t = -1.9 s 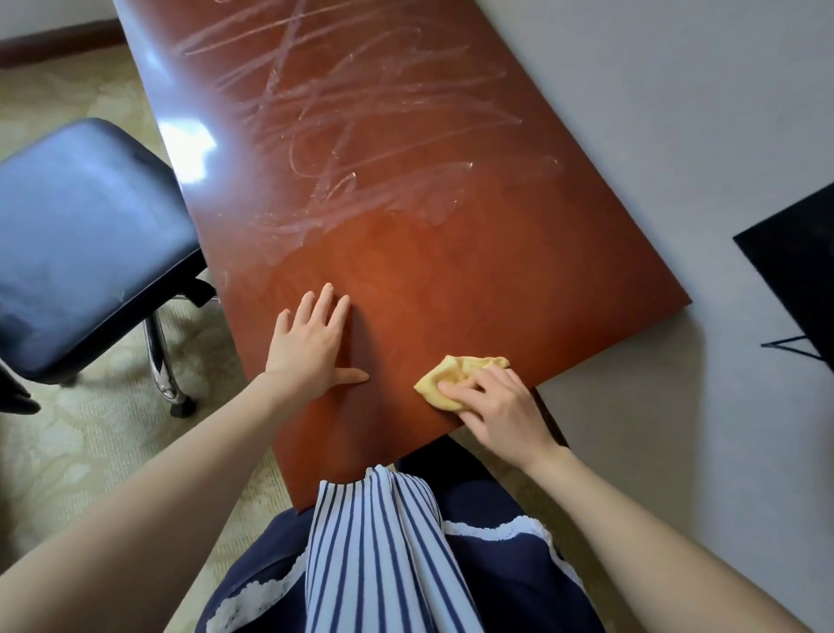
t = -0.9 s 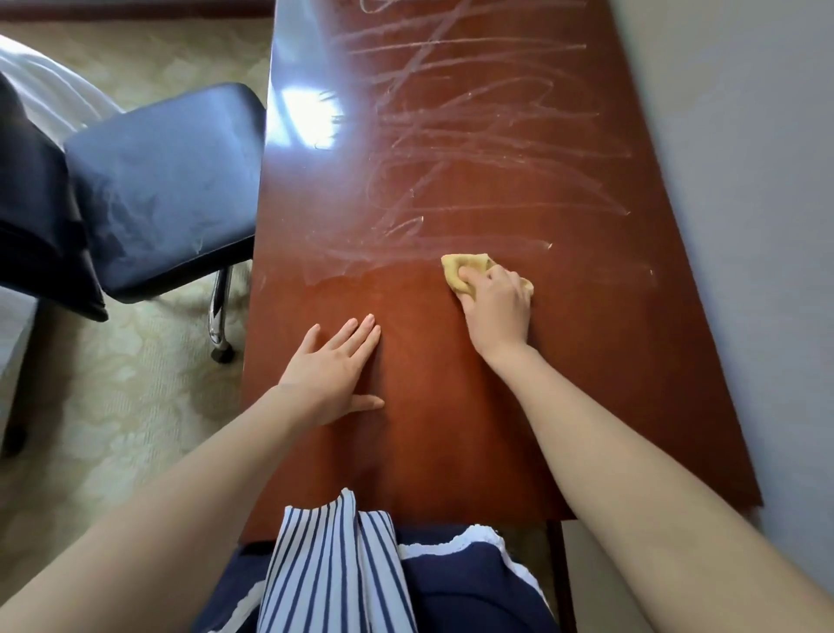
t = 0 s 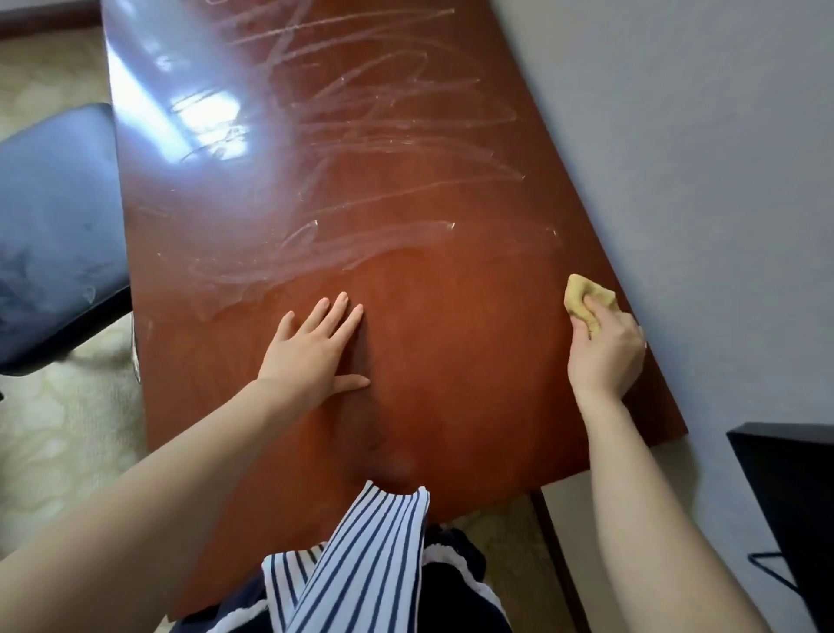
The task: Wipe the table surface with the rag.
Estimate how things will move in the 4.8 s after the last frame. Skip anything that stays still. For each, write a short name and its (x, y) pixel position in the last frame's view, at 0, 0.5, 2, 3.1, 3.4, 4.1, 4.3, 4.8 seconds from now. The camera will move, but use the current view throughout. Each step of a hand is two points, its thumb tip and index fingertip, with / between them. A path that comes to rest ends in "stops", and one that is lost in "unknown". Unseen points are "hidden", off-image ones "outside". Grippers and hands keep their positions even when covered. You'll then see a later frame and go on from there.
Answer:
yellow rag: (589, 300) (549, 221) (480, 210) (567, 263) (497, 232) (489, 332) (563, 309) (577, 233)
left hand: (373, 375)/(361, 296) (375, 381)/(364, 295) (371, 392)/(360, 293) stops
right hand: (577, 317)/(588, 297) (536, 234)/(544, 213) (460, 221)/(466, 202) (554, 276)/(562, 259) (478, 241)/(488, 225) (483, 361)/(480, 322) (554, 334)/(564, 298) (557, 235)/(572, 205)

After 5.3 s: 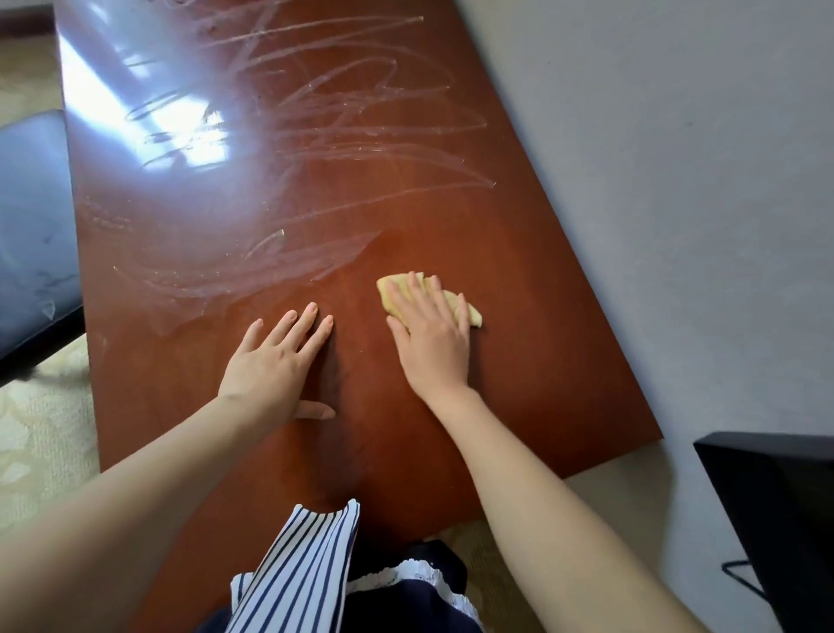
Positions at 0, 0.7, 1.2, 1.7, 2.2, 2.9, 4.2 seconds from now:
yellow rag: (413, 296) (597, 347) (423, 301) (445, 411) (604, 357) (317, 367) (461, 336)
left hand: (341, 411)/(329, 307) (334, 462)/(334, 358) (317, 472)/(327, 366) (321, 476)/(323, 366) (327, 469)/(328, 365) (197, 511)/(195, 414) (194, 519)/(189, 425)
right hand: (391, 317)/(389, 279) (586, 360)/(596, 328) (402, 316)/(397, 279) (433, 443)/(425, 404) (596, 364)/(604, 330) (295, 383)/(294, 342) (451, 341)/(460, 308)

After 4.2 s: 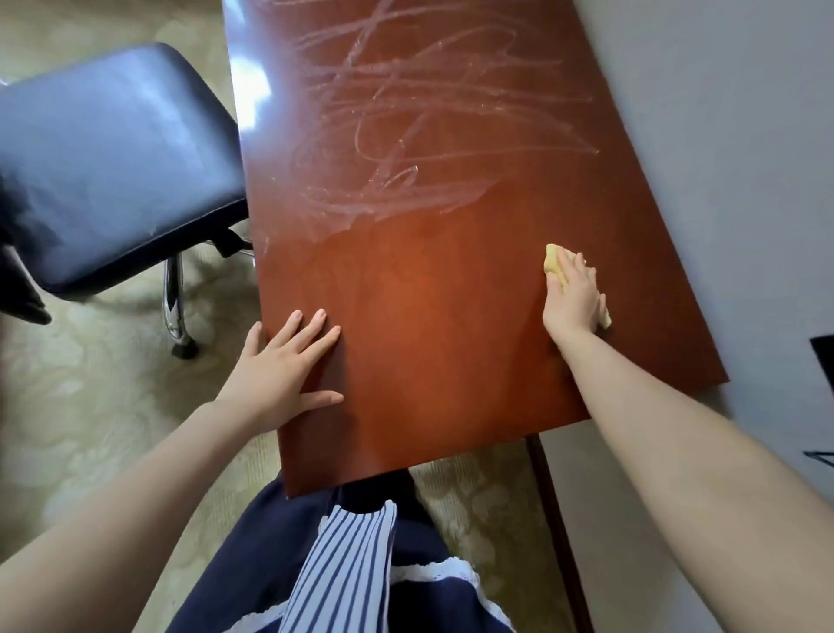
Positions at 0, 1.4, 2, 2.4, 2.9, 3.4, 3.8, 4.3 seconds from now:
yellow rag: (564, 273) (265, 343) (257, 191) (286, 223) (402, 235) (294, 164) (293, 235) (365, 187)
left hand: (345, 392)/(337, 318) (164, 345)/(195, 290) (210, 199)/(227, 154) (267, 175)/(296, 137) (247, 175)/(280, 117) (229, 205)/(236, 129) (229, 220)/(241, 149) (224, 210)/(250, 153)
right hand: (557, 275)/(564, 249) (243, 357)/(246, 319) (226, 204)/(221, 181) (268, 244)/(271, 209) (387, 235)/(411, 221) (274, 174)/(280, 143) (287, 265)/(273, 224) (349, 191)/(366, 166)

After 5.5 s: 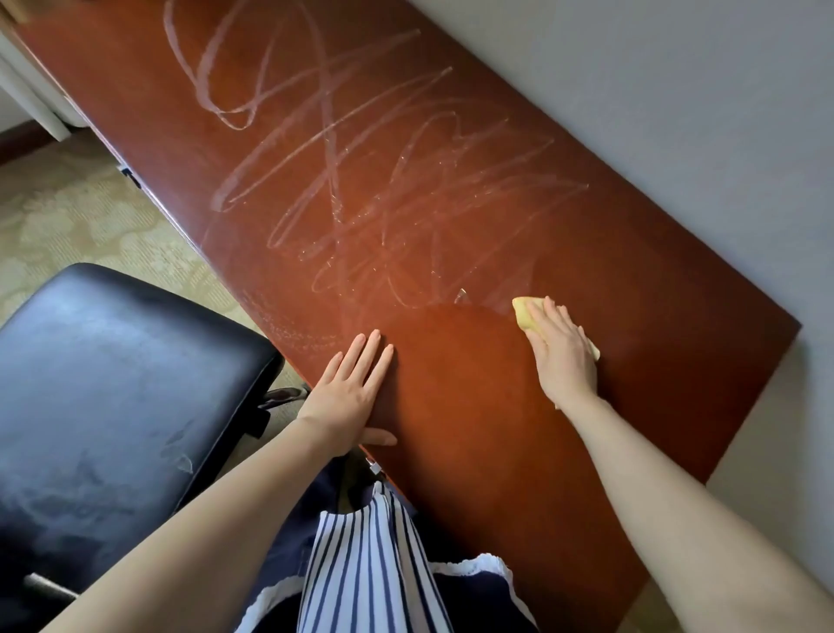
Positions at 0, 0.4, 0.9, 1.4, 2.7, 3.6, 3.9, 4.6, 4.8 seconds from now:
yellow rag: (538, 317) (490, 276) (460, 378) (556, 295) (534, 368) (533, 241) (457, 285) (451, 410) (449, 415)
left hand: (397, 438)/(388, 339) (399, 434)/(388, 339) (397, 438)/(391, 337) (399, 435)/(392, 336) (398, 437)/(390, 338) (398, 438)/(391, 338) (399, 438)/(390, 336) (429, 410)/(422, 376) (430, 407)/(420, 379)
right hand: (532, 328)/(532, 299) (478, 284)/(479, 254) (453, 408)/(439, 373) (549, 303)/(549, 276) (521, 390)/(522, 358) (512, 250)/(521, 220) (437, 301)/(433, 268) (470, 422)/(472, 385) (459, 431)/(464, 387)

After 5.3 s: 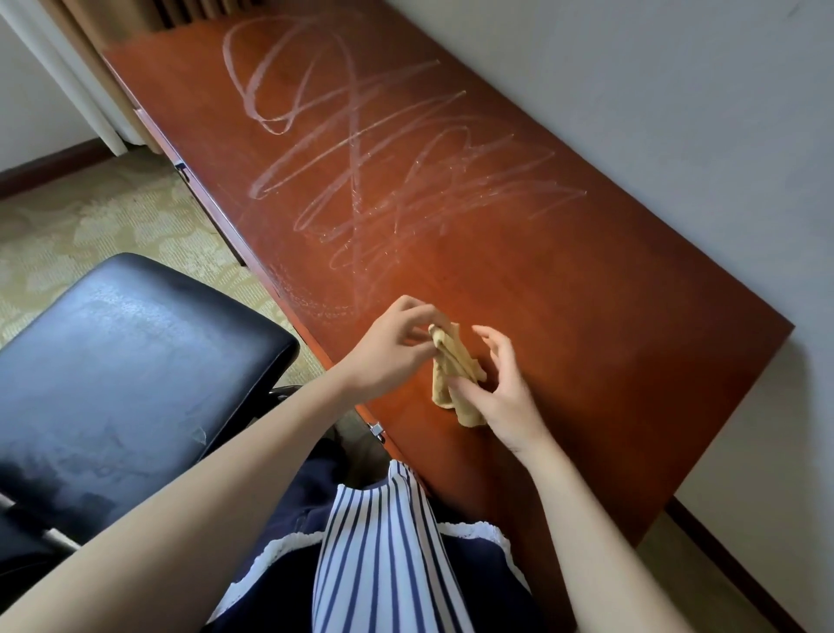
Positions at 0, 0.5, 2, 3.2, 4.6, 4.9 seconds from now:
yellow rag: (456, 372) (449, 366) (455, 297) (465, 341) (364, 356) (376, 369)
left hand: (441, 337)/(455, 335) (424, 299)/(455, 294) (446, 274)/(449, 261) (367, 366)/(380, 343) (302, 387)/(299, 331) (291, 364)/(284, 311)
right hand: (441, 377)/(467, 328) (460, 349)/(448, 336) (499, 323)/(434, 314) (420, 355)/(447, 308) (361, 384)/(334, 367) (382, 386)/(351, 385)

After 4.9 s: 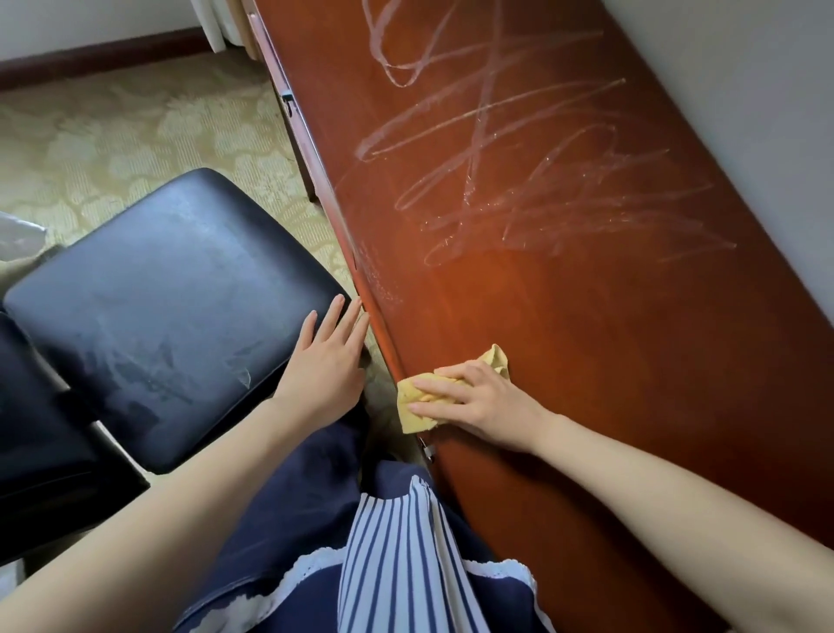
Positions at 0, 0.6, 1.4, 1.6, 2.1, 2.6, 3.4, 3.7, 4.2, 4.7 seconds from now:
yellow rag: (446, 390) (376, 255) (538, 410) (589, 368) (594, 301) (534, 414) (621, 438) (726, 405) (719, 301) (698, 367)
left hand: (360, 359)/(365, 300) (326, 348)/(322, 289) (445, 425)/(480, 320) (446, 423)/(485, 320) (442, 426)/(483, 321) (465, 367)/(493, 322) (528, 333)/(617, 289) (528, 336)/(624, 282) (547, 340)/(624, 290) (613, 285)/(628, 255)
right hand: (446, 408)/(417, 401) (365, 265)/(344, 243) (539, 438)/(521, 399) (584, 391)/(575, 354) (581, 303)/(586, 276) (509, 437)/(516, 397) (599, 447)/(620, 437) (723, 405)/(737, 400) (709, 301)/(723, 290) (693, 392)/(709, 364)

